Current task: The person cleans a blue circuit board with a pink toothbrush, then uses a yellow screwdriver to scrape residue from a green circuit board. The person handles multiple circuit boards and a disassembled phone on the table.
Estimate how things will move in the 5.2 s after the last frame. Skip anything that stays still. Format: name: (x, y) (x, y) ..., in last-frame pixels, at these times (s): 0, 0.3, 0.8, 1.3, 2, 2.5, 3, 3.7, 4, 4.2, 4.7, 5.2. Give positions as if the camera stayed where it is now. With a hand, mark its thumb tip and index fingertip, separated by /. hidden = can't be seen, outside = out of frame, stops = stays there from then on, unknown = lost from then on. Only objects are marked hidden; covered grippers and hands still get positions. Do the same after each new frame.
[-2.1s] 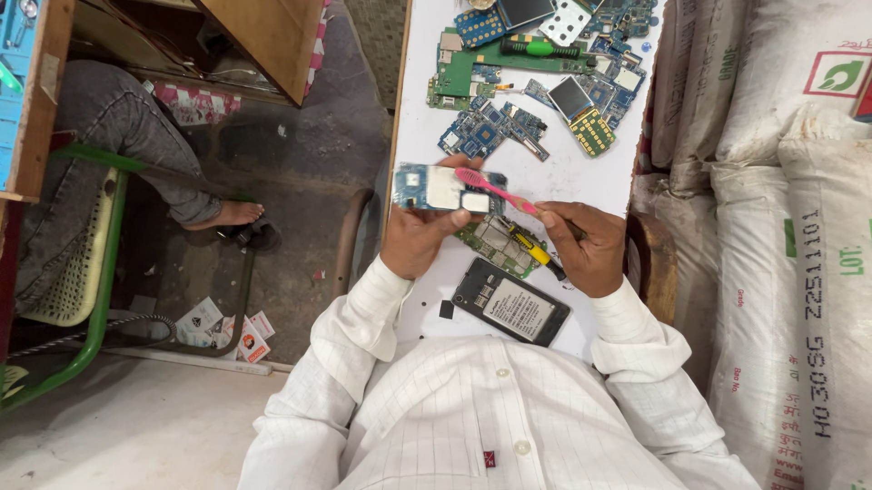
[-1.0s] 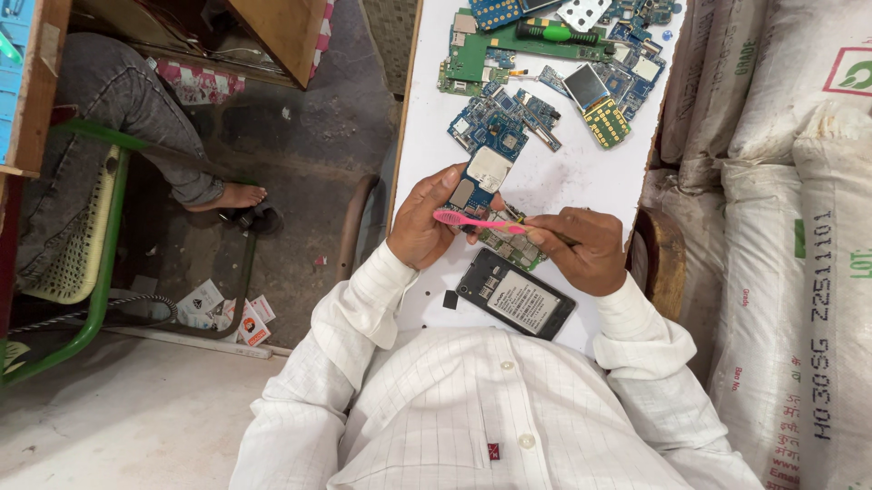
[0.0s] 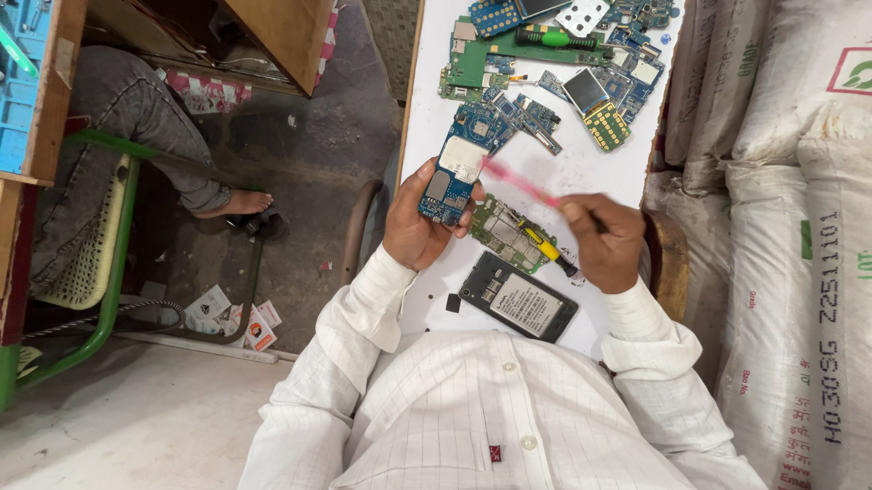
blue circuit board with white shield: (461, 163) (466, 165) (489, 169) (542, 153) (534, 149) outside hidden hidden hidden hidden hidden outside
pink toothbrush: (542, 196) (542, 177) (565, 158) (596, 153) (604, 136) outside hidden hidden hidden hidden hidden outside
left hand: (426, 163)/(466, 167) (433, 159)/(473, 160) (454, 151)/(493, 160) (516, 138)/(544, 148) (508, 125)/(539, 142) outside unknown
right hand: (571, 205)/(564, 199) (566, 194)/(568, 182) (588, 177)/(590, 164) (622, 166)/(625, 154) (631, 154)/(631, 144) outside unknown

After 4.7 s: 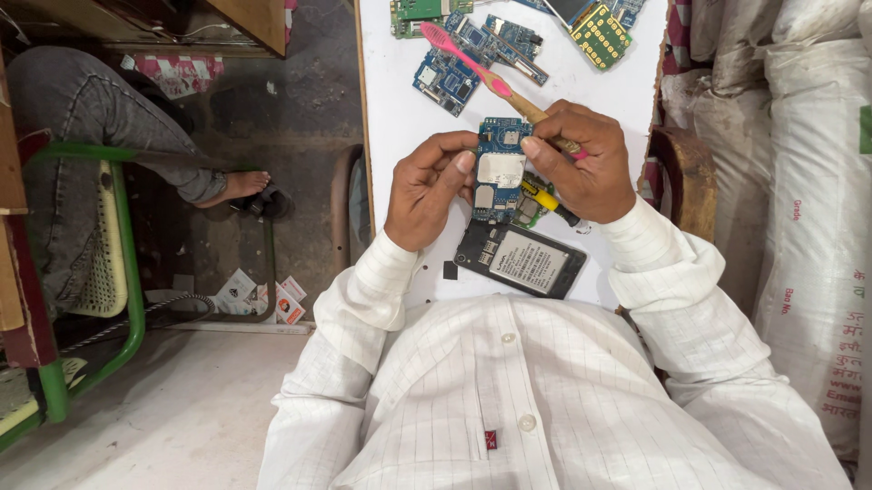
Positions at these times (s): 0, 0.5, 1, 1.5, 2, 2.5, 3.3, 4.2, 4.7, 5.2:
blue circuit board with white shield: (500, 170) (469, 223) (433, 239) (433, 265) (447, 272) (448, 275) (443, 273) (442, 274) (446, 284) (439, 282)
pink toothbrush: (497, 84) (460, 154) (423, 174) (422, 199) (440, 207) (441, 211) (433, 210) (431, 213) (435, 226) (431, 226)
left hand: (466, 159)/(481, 139) (443, 202)/(452, 191) (404, 222)/(415, 212) (399, 244)/(411, 239) (412, 254)/(428, 245) (415, 256)/(425, 243) (414, 257)/(420, 248) (417, 255)/(419, 249) (421, 263)/(421, 262) (412, 265)/(415, 260)
right hand: (530, 146)/(533, 148) (488, 202)/(493, 204) (448, 220)/(454, 220) (446, 245)/(452, 242) (464, 253)/(469, 253) (465, 257)/(468, 256) (458, 256)/(464, 256) (455, 258)/(461, 255) (458, 270)/(462, 264) (451, 266)/(457, 264)

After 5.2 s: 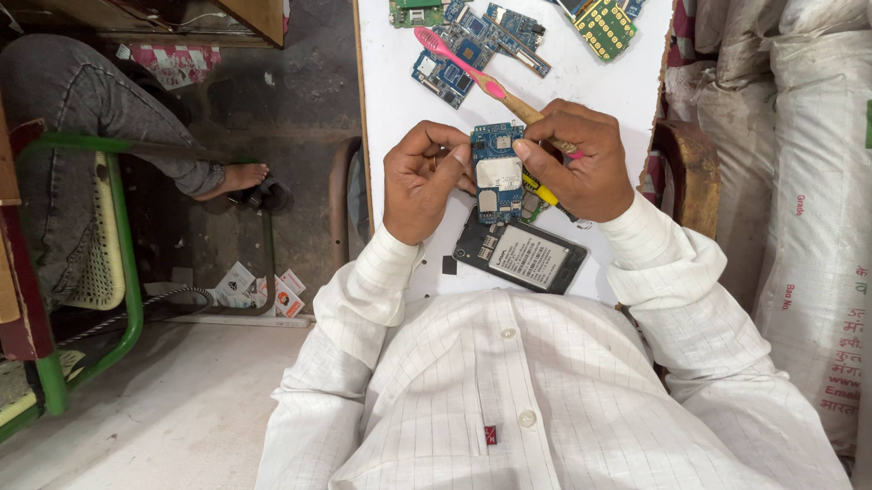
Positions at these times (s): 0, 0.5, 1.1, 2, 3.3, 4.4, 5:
blue circuit board with white shield: (499, 173) (489, 178) (481, 177) (479, 186) (491, 215) (483, 202) (486, 211)
pink toothbrush: (492, 88) (482, 97) (471, 98) (469, 108) (484, 140) (478, 125) (503, 133)
left hand: (463, 149)/(468, 143) (456, 157)/(461, 153) (452, 155)/(454, 149) (449, 165)/(451, 157) (463, 194)/(465, 186) (444, 181)/(455, 176) (464, 204)/(470, 194)
right hand: (518, 146)/(523, 147) (507, 156)/(512, 157) (498, 153)/(504, 152) (496, 164)/(502, 163) (510, 193)/(512, 194) (503, 177)/(507, 181) (529, 181)/(515, 171)

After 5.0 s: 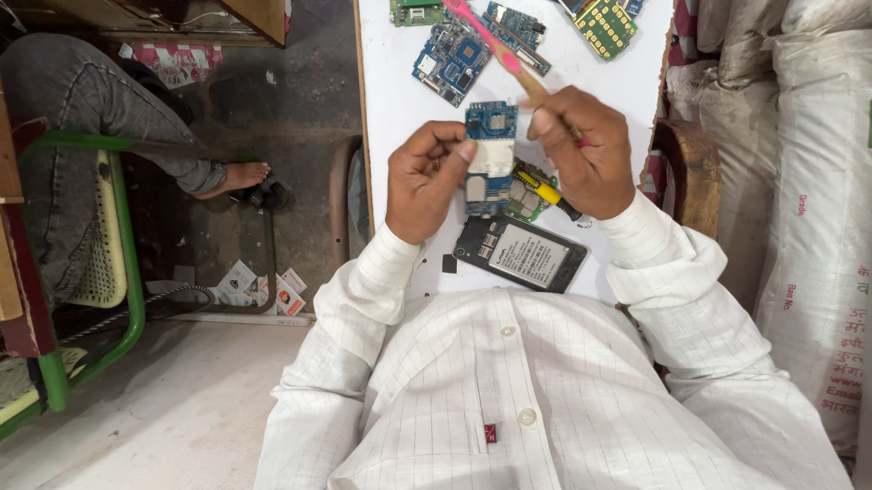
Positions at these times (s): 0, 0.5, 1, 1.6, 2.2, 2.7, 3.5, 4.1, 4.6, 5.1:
blue circuit board with white shield: (490, 157) (445, 155) (447, 161) (448, 145) (429, 122) (461, 199) (476, 218) (496, 209) (497, 208) (490, 200)
pink toothbrush: (510, 63) (540, 79) (532, 127) (520, 110) (529, 114) (552, 177) (554, 217) (573, 187) (592, 188) (587, 196)
left hand: (467, 147)/(474, 138) (414, 139)/(422, 144) (419, 140)/(425, 147) (409, 117)/(431, 125) (384, 99)/(412, 102) (425, 179)/(447, 181) (436, 201)/(457, 201) (459, 190)/(476, 193) (459, 187)/(481, 193) (448, 183)/(475, 184)
right hand: (538, 115)/(522, 108) (572, 136)/(557, 97) (564, 153)/(560, 125) (549, 132)/(549, 108) (561, 130)/(558, 111) (586, 193)/(584, 175) (585, 232)/(582, 214) (606, 203)/(603, 183) (622, 206)/(620, 186) (618, 210)/(616, 197)

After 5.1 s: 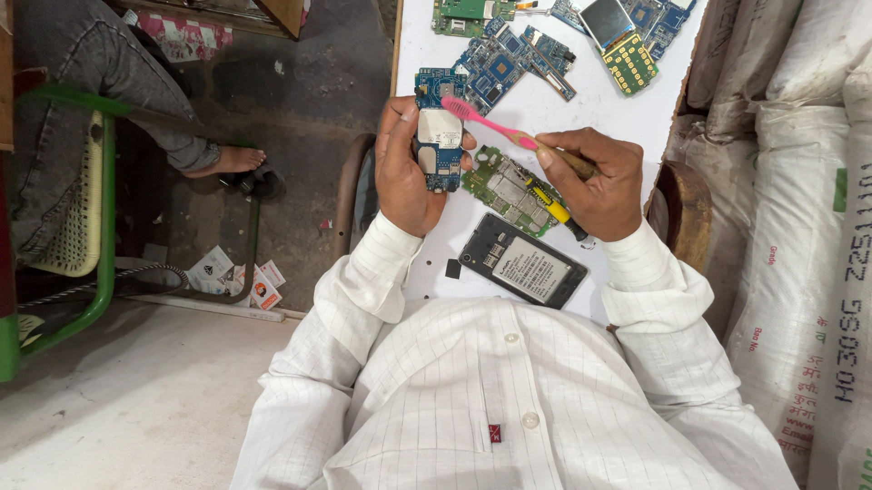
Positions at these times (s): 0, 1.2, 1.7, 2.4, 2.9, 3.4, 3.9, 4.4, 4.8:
blue circuit board with white shield: (440, 129) (439, 128) (474, 139) (476, 126) (492, 140) (500, 157) (487, 162) (497, 163) (502, 165)
pink toothbrush: (520, 139) (516, 189) (528, 200) (559, 187) (583, 178) (563, 221) (562, 216) (576, 174) (579, 163)
left hand: (407, 108)/(429, 113) (406, 121)/(431, 93) (438, 128)/(471, 101) (441, 119)/(466, 92) (461, 135)/(478, 101) (476, 154)/(483, 113) (454, 153)/(477, 117) (469, 154)/(492, 118) (470, 149)/(498, 117)
right hand: (544, 152)/(543, 143) (538, 199)/(540, 186) (547, 211)/(551, 195) (582, 193)/(591, 184) (605, 187)/(611, 177) (584, 231)/(591, 217) (581, 224)/(586, 209) (595, 187)/(606, 173) (598, 176)/(604, 165)

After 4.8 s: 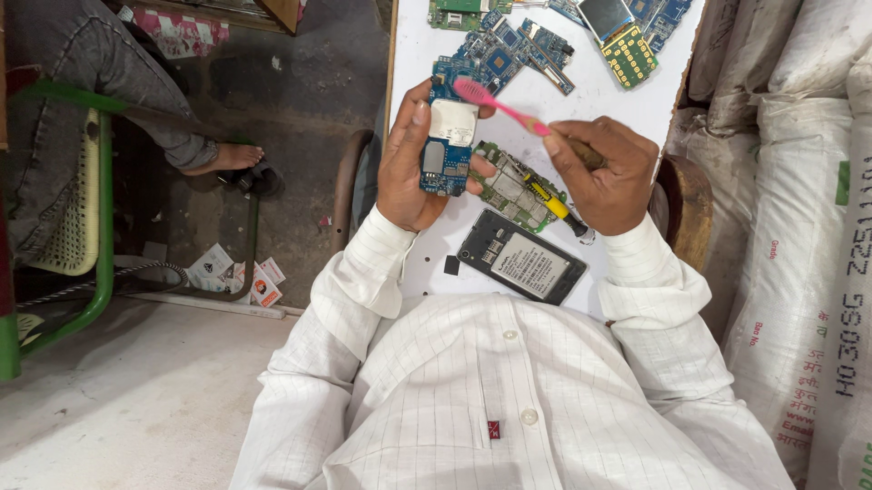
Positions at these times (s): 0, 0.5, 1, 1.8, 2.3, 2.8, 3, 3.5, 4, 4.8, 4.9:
blue circuit board with white shield: (451, 127) (463, 122) (486, 139) (475, 140) (472, 134) (486, 128) (494, 123) (496, 84) outside outside outside
pink toothbrush: (531, 124) (540, 124) (554, 111) (553, 129) (543, 137) (545, 122) (543, 114) (572, 50) outside outside outside
left hand: (415, 107)/(447, 76) (428, 101)/(458, 71) (462, 112)/(491, 96) (444, 108)/(483, 85) (440, 104)/(480, 81) (440, 98)/(485, 88) (444, 106)/(492, 80) (475, 55)/(498, 37) outside outside outside
right hand: (551, 137)/(556, 125) (558, 137)/(565, 126) (571, 125)/(580, 113) (568, 147)/(577, 128) (562, 149)/(565, 133) (563, 137)/(572, 118) (562, 129)/(568, 110) (589, 67)/(597, 53) outside outside outside

